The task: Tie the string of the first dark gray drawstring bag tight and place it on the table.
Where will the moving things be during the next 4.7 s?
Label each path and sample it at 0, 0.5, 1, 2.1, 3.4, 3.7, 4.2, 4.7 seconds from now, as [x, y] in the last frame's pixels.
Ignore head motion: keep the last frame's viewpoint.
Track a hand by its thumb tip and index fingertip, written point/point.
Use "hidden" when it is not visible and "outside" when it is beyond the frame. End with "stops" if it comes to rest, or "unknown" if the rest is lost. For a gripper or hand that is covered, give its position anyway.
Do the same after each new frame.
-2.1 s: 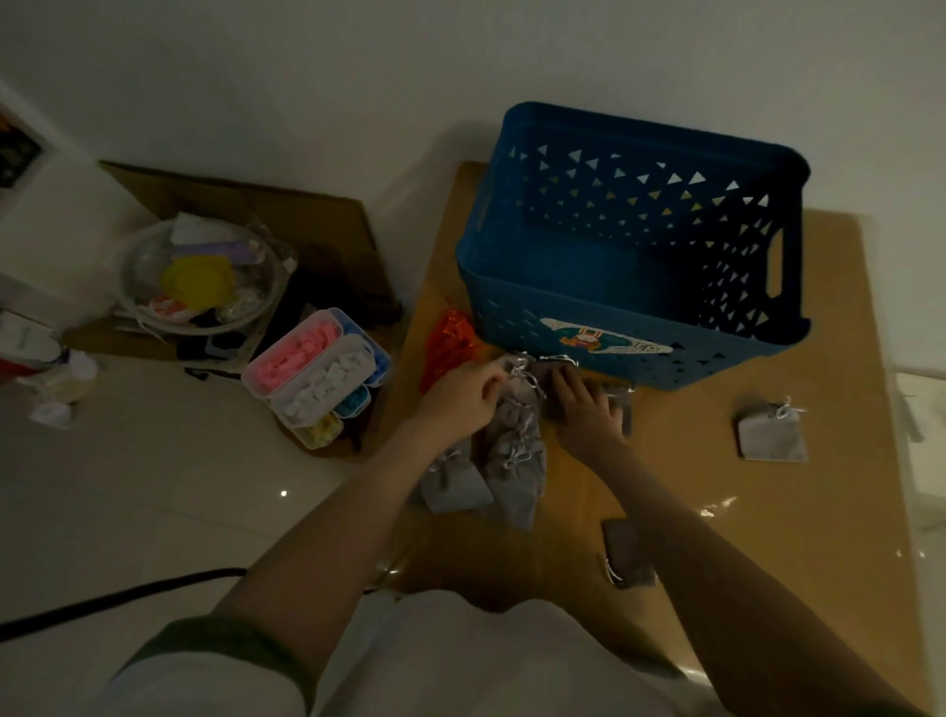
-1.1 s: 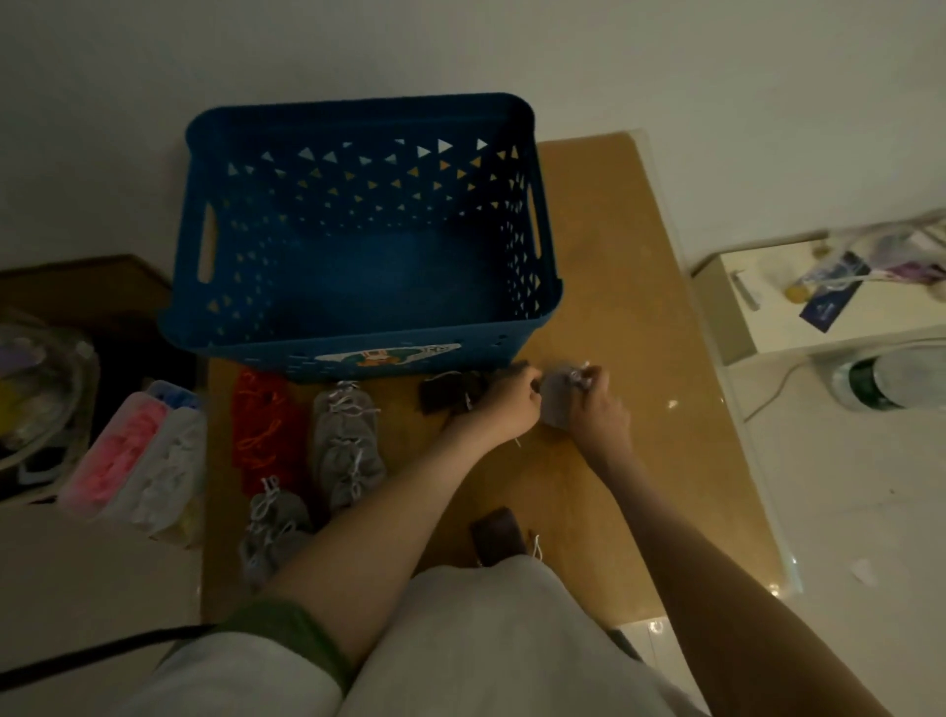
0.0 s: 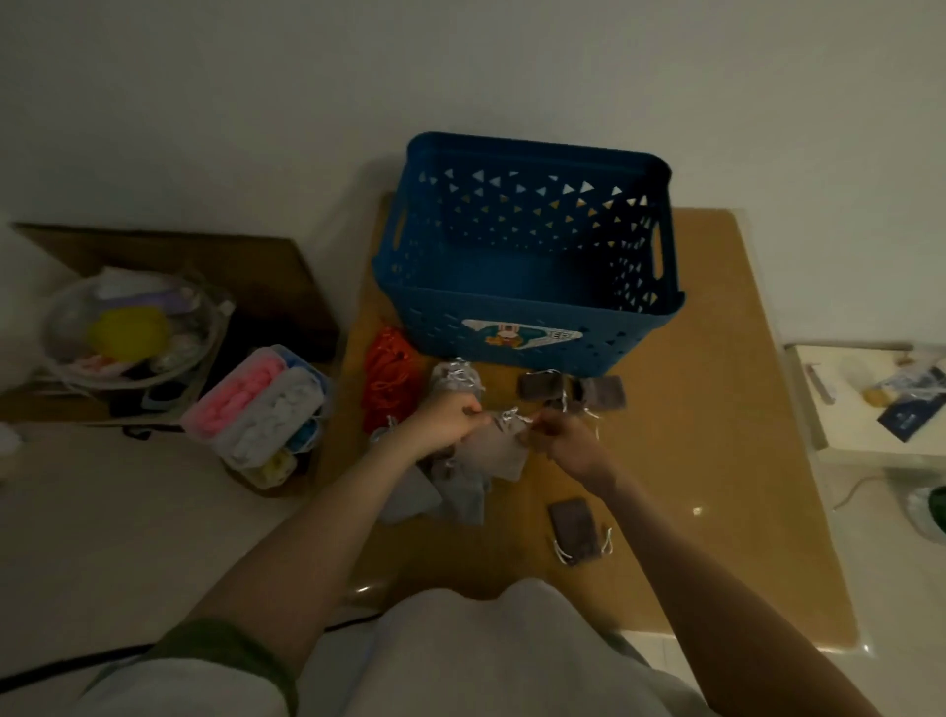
light gray drawstring bag: [497, 448] [462, 517] stops
dark gray drawstring bag: [573, 529] [573, 529] [571, 536] [521, 360] [490, 318] [526, 326] [537, 319] [525, 329]
left hand: [490, 418]/[485, 431] [441, 436]/[441, 444] [514, 435]/[515, 443] [506, 316]/[534, 376] [484, 242]/[514, 254] [522, 307]/[534, 299] [506, 248]/[511, 286] [503, 248]/[520, 263]
right hand: [519, 438]/[520, 437] [506, 486]/[503, 457] [586, 507]/[595, 498] [544, 358]/[537, 354] [546, 257]/[539, 272] [505, 268]/[507, 269] [514, 258]/[501, 257] [506, 269]/[512, 265]

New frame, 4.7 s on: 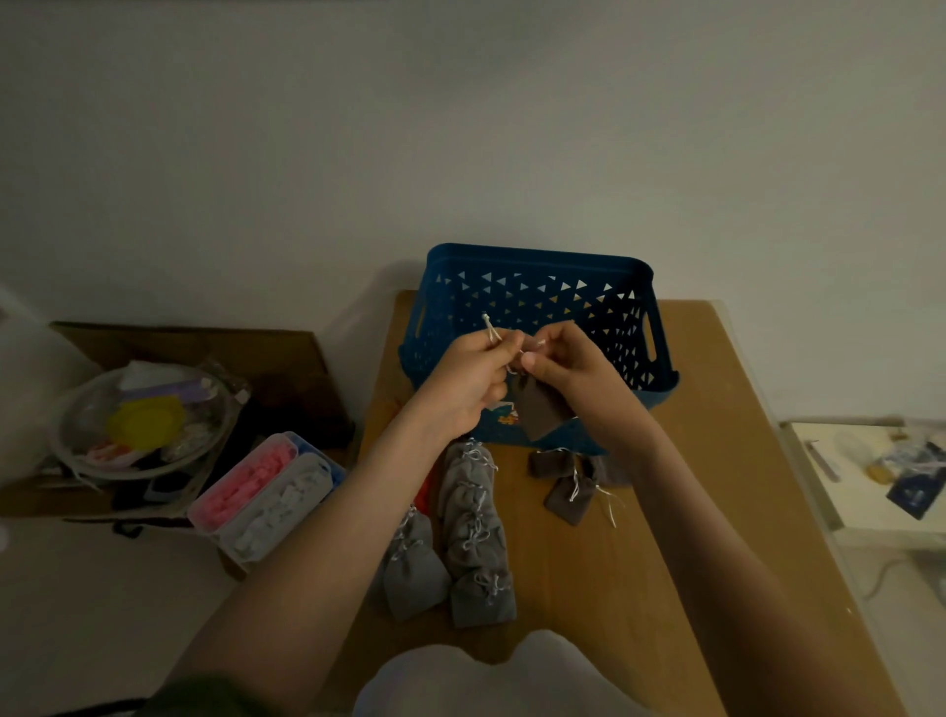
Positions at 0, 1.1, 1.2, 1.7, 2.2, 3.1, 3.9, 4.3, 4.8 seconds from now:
dark gray drawstring bag: [541, 405] [542, 409] [541, 408] [552, 398] [522, 380] [506, 396] [496, 411] [513, 390] [515, 401]
left hand: [518, 336]/[533, 349] [524, 352]/[522, 351] [526, 350]/[521, 355] [516, 345]/[514, 358] [518, 400]/[516, 424] [506, 358]/[509, 363] [524, 338]/[527, 340] [520, 327]/[514, 332] [513, 340]/[520, 351]
right hand: [522, 354]/[527, 350] [520, 373]/[511, 364] [527, 365]/[509, 371] [555, 351]/[548, 362] [581, 378]/[567, 376] [561, 364]/[547, 342] [521, 360]/[512, 374] [533, 342]/[524, 356] [526, 348]/[520, 346]

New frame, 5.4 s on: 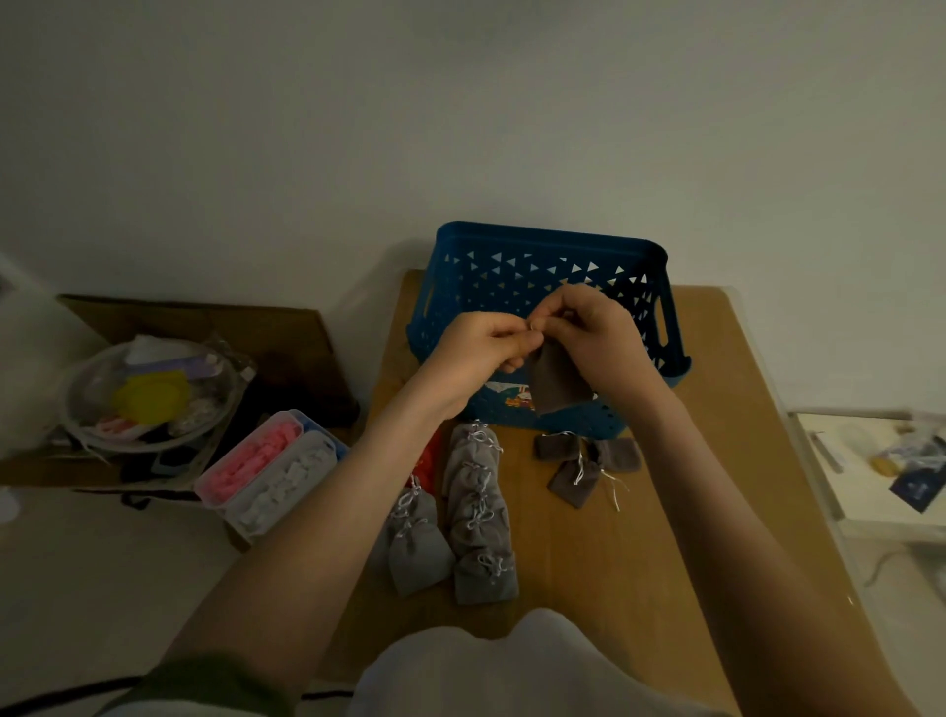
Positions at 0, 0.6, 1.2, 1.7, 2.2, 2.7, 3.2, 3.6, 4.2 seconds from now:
dark gray drawstring bag: [557, 378] [518, 366] [515, 376] [528, 361] [529, 375] [517, 378] [516, 370] [530, 359] [524, 374]
left hand: [535, 337]/[543, 344] [520, 305]/[530, 311] [515, 304]/[537, 309] [503, 297]/[511, 298] [518, 302]/[526, 310] [503, 299]/[516, 315] [515, 303]/[513, 302] [514, 291]/[512, 311] [517, 304]/[513, 313]
right hand: [540, 317]/[533, 321] [524, 322]/[512, 325] [508, 335]/[514, 344] [551, 313]/[542, 337] [529, 322]/[532, 315] [522, 317]/[513, 303] [516, 308]/[517, 309] [524, 308]/[517, 310] [523, 315]/[529, 319]

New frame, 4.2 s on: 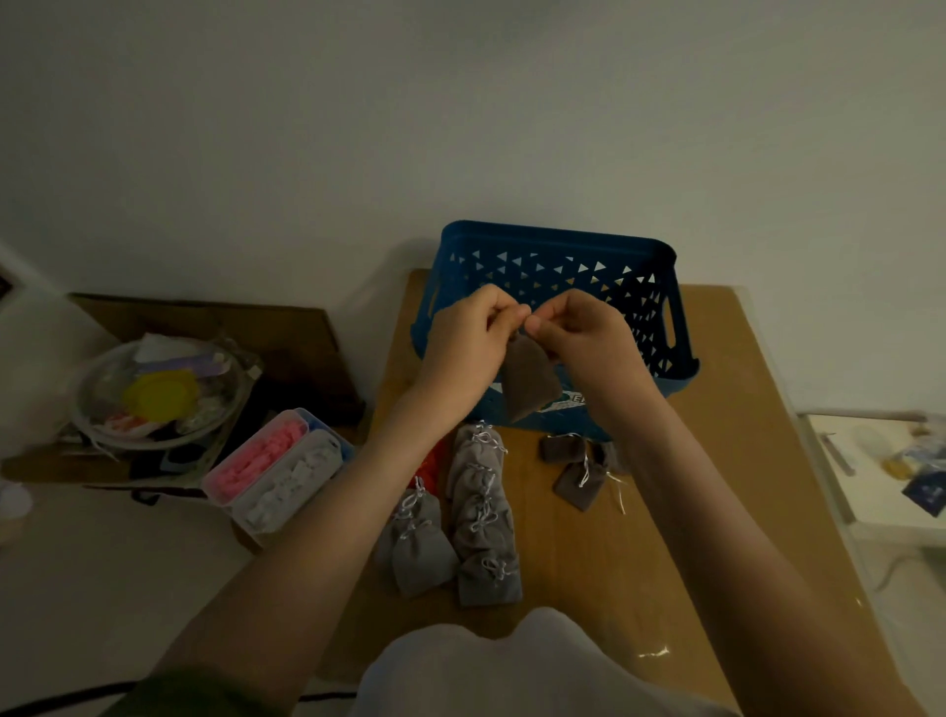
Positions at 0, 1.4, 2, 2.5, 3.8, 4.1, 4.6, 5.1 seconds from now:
dark gray drawstring bag: [528, 378] [528, 361] [517, 381] [530, 349] [538, 340] [558, 360] [545, 365] [533, 365]
left hand: [521, 307]/[517, 316] [500, 300]/[502, 311] [502, 286]/[510, 282] [529, 299]/[534, 304] [512, 279]/[526, 294] [540, 296]/[534, 305] [531, 296]/[533, 279] [520, 295]/[533, 293]
right hand: [527, 318]/[533, 323] [566, 312]/[556, 299] [516, 336]/[513, 343] [541, 300]/[544, 300] [566, 292]/[553, 316] [559, 294]/[557, 316] [554, 306]/[542, 319] [539, 308]/[542, 294]

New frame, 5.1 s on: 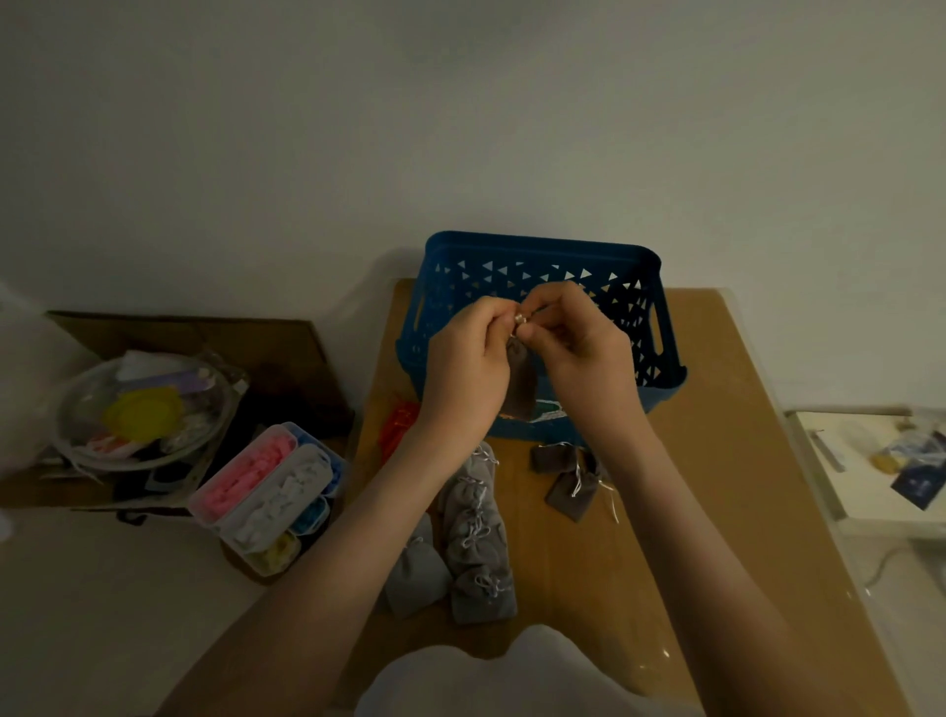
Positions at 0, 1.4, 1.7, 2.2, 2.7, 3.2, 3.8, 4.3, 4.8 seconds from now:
dark gray drawstring bag: [519, 381] [540, 384] [543, 373] [533, 367] [524, 376] [530, 368] [533, 358] [520, 348] [529, 351]
left hand: [504, 311]/[517, 308] [521, 326]/[538, 339] [513, 310]/[530, 314] [511, 292]/[508, 305] [512, 306]/[528, 297] [525, 298]/[532, 285] [518, 295]/[518, 283] [505, 284]/[512, 273] [506, 289]/[514, 278]
right hand: [523, 324]/[525, 310] [536, 326]/[528, 327] [536, 309]/[532, 300] [522, 303]/[509, 319] [525, 314]/[515, 330] [534, 303]/[530, 316] [538, 299]/[524, 292] [531, 289]/[515, 285] [529, 291]/[510, 285]

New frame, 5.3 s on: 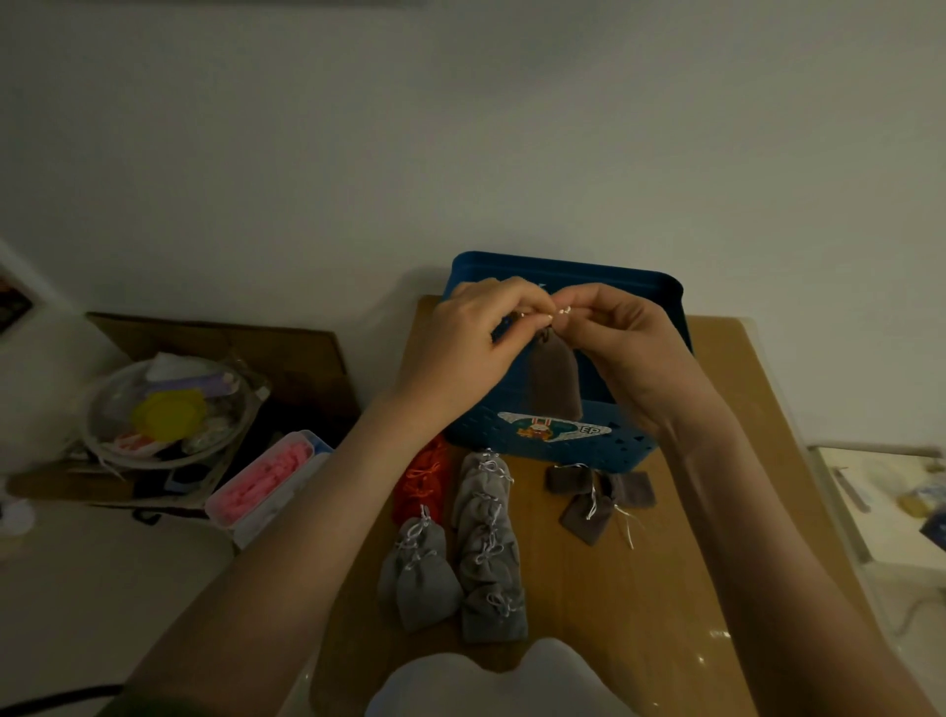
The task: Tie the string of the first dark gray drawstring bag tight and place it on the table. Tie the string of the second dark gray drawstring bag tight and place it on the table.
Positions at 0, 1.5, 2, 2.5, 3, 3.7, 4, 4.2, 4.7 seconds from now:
dark gray drawstring bag: [554, 377] [586, 385] [568, 387] [543, 367] [549, 378] [560, 423] [568, 472] [555, 486] [533, 465]
left hand: [547, 312]/[547, 300] [563, 328]/[562, 332] [549, 327]/[545, 339] [542, 306]/[525, 296] [532, 324]/[531, 328] [545, 403]/[545, 385] [545, 452]/[549, 458] [534, 466]/[536, 471] [513, 467]/[515, 475]
right hand: [550, 323]/[542, 309] [573, 331]/[560, 332] [563, 336]/[552, 340] [565, 326]/[558, 337] [560, 332]/[553, 344] [564, 383]/[552, 392] [566, 436]/[557, 444] [580, 481]/[572, 482] [579, 483]/[591, 482]

